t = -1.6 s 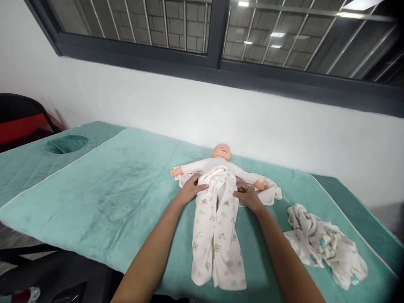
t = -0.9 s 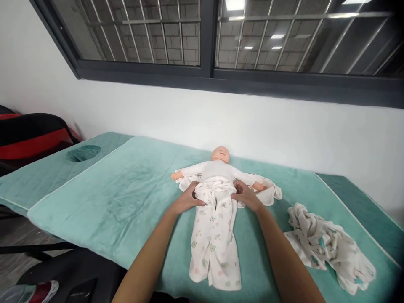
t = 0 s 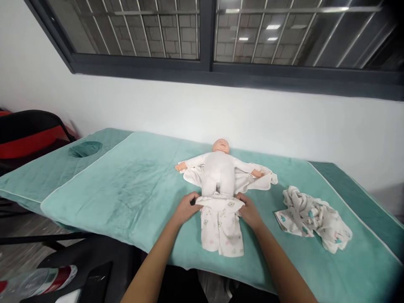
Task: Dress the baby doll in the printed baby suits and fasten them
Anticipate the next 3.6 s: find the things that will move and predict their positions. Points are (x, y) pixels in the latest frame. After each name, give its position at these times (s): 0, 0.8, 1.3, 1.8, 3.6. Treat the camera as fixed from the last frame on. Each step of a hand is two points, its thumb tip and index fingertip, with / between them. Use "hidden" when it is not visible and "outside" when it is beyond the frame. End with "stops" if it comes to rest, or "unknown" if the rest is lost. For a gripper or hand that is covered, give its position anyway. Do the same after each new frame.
floral print baby pants: (221, 221) (218, 227) (219, 231) (221, 258) (181, 192)
left hand: (202, 205)/(197, 204) (201, 217)/(198, 219) (207, 245)/(207, 214) (205, 258)/(207, 242) (174, 219)/(165, 200)
right hand: (234, 204)/(239, 206) (233, 222)/(238, 224) (227, 244)/(232, 227) (235, 255)/(245, 255) unknown

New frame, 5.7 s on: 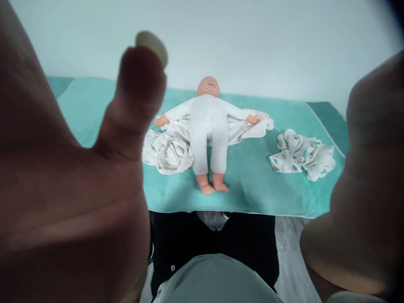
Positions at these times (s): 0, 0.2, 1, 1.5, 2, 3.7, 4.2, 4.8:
baby doll: (209, 120) (209, 120) (208, 123) (149, 98) (116, 111) (113, 108) stops
floral print baby pants: (169, 153) (169, 153) (169, 153) (169, 153) (169, 153) (71, 230) hidden hidden
cream white baby shirt: (237, 131) (237, 131) (237, 131) (237, 131) (237, 131) (134, 216) hidden hidden

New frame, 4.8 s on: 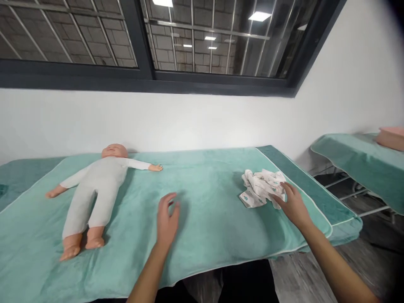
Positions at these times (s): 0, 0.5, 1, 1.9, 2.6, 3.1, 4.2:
teal print baby shirt: (256, 188) (257, 188) (253, 188) (181, 184) (191, 188) (201, 201) (211, 179)
left hand: (178, 205)/(176, 197) (173, 182)/(174, 180) (173, 182)/(174, 180) (174, 183)/(174, 178) (151, 186)/(166, 183) (198, 181)/(194, 175) (188, 181)/(175, 182)
right hand: (275, 194)/(278, 184) (267, 179)/(271, 174) (248, 185)/(250, 183) (199, 170)/(197, 172) (208, 169)/(208, 170) (202, 179)/(201, 170) (244, 156)/(237, 157)

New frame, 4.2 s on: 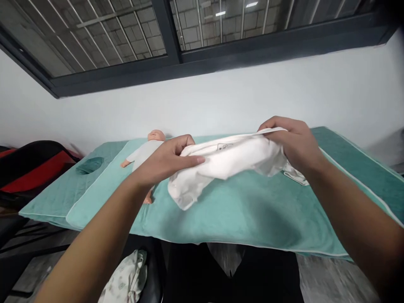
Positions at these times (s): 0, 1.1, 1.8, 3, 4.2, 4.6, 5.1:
teal print baby shirt: (227, 160) (221, 185) (214, 172) (215, 180) (233, 182) (225, 184) (221, 177)
left hand: (202, 160)/(192, 160) (199, 156)/(195, 155) (242, 186)/(242, 178) unknown
right hand: (267, 136)/(259, 138) (231, 153)/(235, 152) (261, 149)/(260, 150) (215, 180)/(214, 170) (194, 165)/(194, 165) (206, 166)/(207, 160) (245, 195)/(243, 190)

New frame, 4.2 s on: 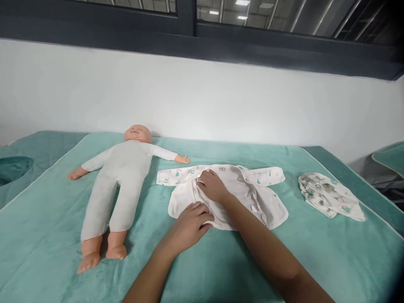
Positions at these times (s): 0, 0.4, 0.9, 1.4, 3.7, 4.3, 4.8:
baby doll: (124, 167) (124, 167) (124, 167) (124, 167) (121, 169) (217, 188) hidden
teal print baby shirt: (226, 194) (217, 195) (214, 187) (214, 187) (244, 198) stops
left hand: (212, 227)/(216, 225) (209, 223)/(207, 230) (211, 220)/(208, 229) (209, 221)/(201, 236) (109, 186)/(119, 188) (210, 211)/(203, 195) (218, 209)/(216, 203)
right hand: (199, 183)/(197, 182) (215, 185)/(215, 176) (275, 234)/(270, 224) (275, 226)/(273, 223) (140, 144)/(138, 147) (218, 150)/(210, 151) unknown

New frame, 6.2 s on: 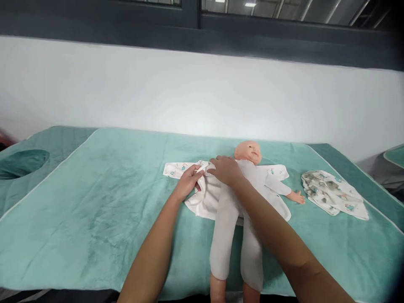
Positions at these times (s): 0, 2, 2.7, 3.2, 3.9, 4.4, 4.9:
baby doll: (243, 192) (241, 189) (217, 174) (220, 179) (225, 187) (224, 179) (222, 177)
teal print baby shirt: (211, 190) hidden (225, 190) (234, 187) (220, 183) (223, 174) (223, 175)
left hand: (204, 171)/(203, 172) (262, 167)/(261, 162) (243, 160)/(247, 158) (256, 171)/(257, 161) (209, 161)/(210, 159) (205, 172)/(206, 169) (197, 179)/(199, 174)

